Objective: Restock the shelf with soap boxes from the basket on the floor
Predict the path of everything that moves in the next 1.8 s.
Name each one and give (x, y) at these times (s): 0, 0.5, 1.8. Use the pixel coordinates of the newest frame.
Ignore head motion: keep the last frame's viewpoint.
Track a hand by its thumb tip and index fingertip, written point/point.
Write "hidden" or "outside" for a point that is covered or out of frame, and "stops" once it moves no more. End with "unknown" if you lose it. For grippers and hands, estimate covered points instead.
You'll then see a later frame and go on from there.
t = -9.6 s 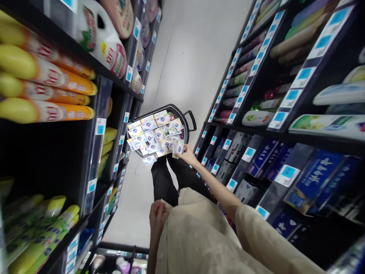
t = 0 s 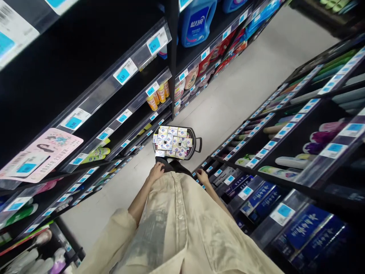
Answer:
left hand: (162, 170)/(164, 167) (166, 159)/(157, 153) (184, 160)/(187, 159)
right hand: (196, 172)/(196, 170) (186, 177)/(187, 176) (190, 175)/(187, 176)

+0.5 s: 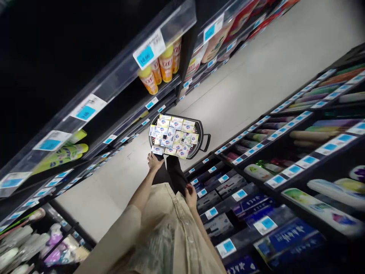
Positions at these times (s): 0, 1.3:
left hand: (164, 160)/(152, 152) (185, 161)/(190, 160)

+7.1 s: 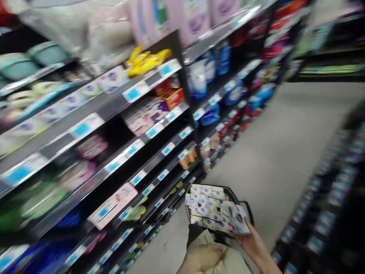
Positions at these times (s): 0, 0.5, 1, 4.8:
white and blue soap box: (240, 221) (256, 220) (230, 245) (115, 78)
right hand: (239, 217)/(236, 215) (260, 218)/(248, 220) (226, 226)/(223, 237) (118, 79)/(111, 69)

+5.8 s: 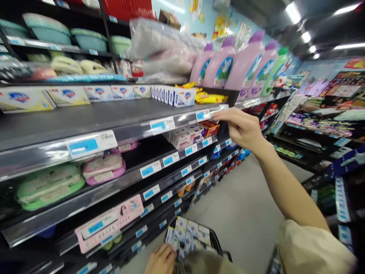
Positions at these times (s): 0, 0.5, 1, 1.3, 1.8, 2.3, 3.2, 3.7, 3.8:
white and yellow soap box: hidden hidden (175, 268) (175, 268) (175, 268) (175, 268) (174, 270) outside outside
left hand: (172, 265)/(178, 261) outside outside outside outside outside outside/(168, 259) outside/(166, 269) outside/(166, 271)
right hand: (222, 122)/(211, 121) (220, 261)/(225, 266) outside outside outside outside outside outside outside

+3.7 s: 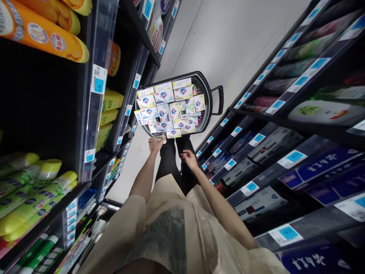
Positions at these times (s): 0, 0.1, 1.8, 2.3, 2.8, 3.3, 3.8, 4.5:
white and yellow soap box: (159, 139) (159, 141) outside hidden hidden hidden hidden hidden
left hand: (164, 139)/(152, 139) (164, 143)/(153, 140) outside unknown
right hand: (183, 155)/(182, 152) (182, 154)/(182, 152) outside unknown

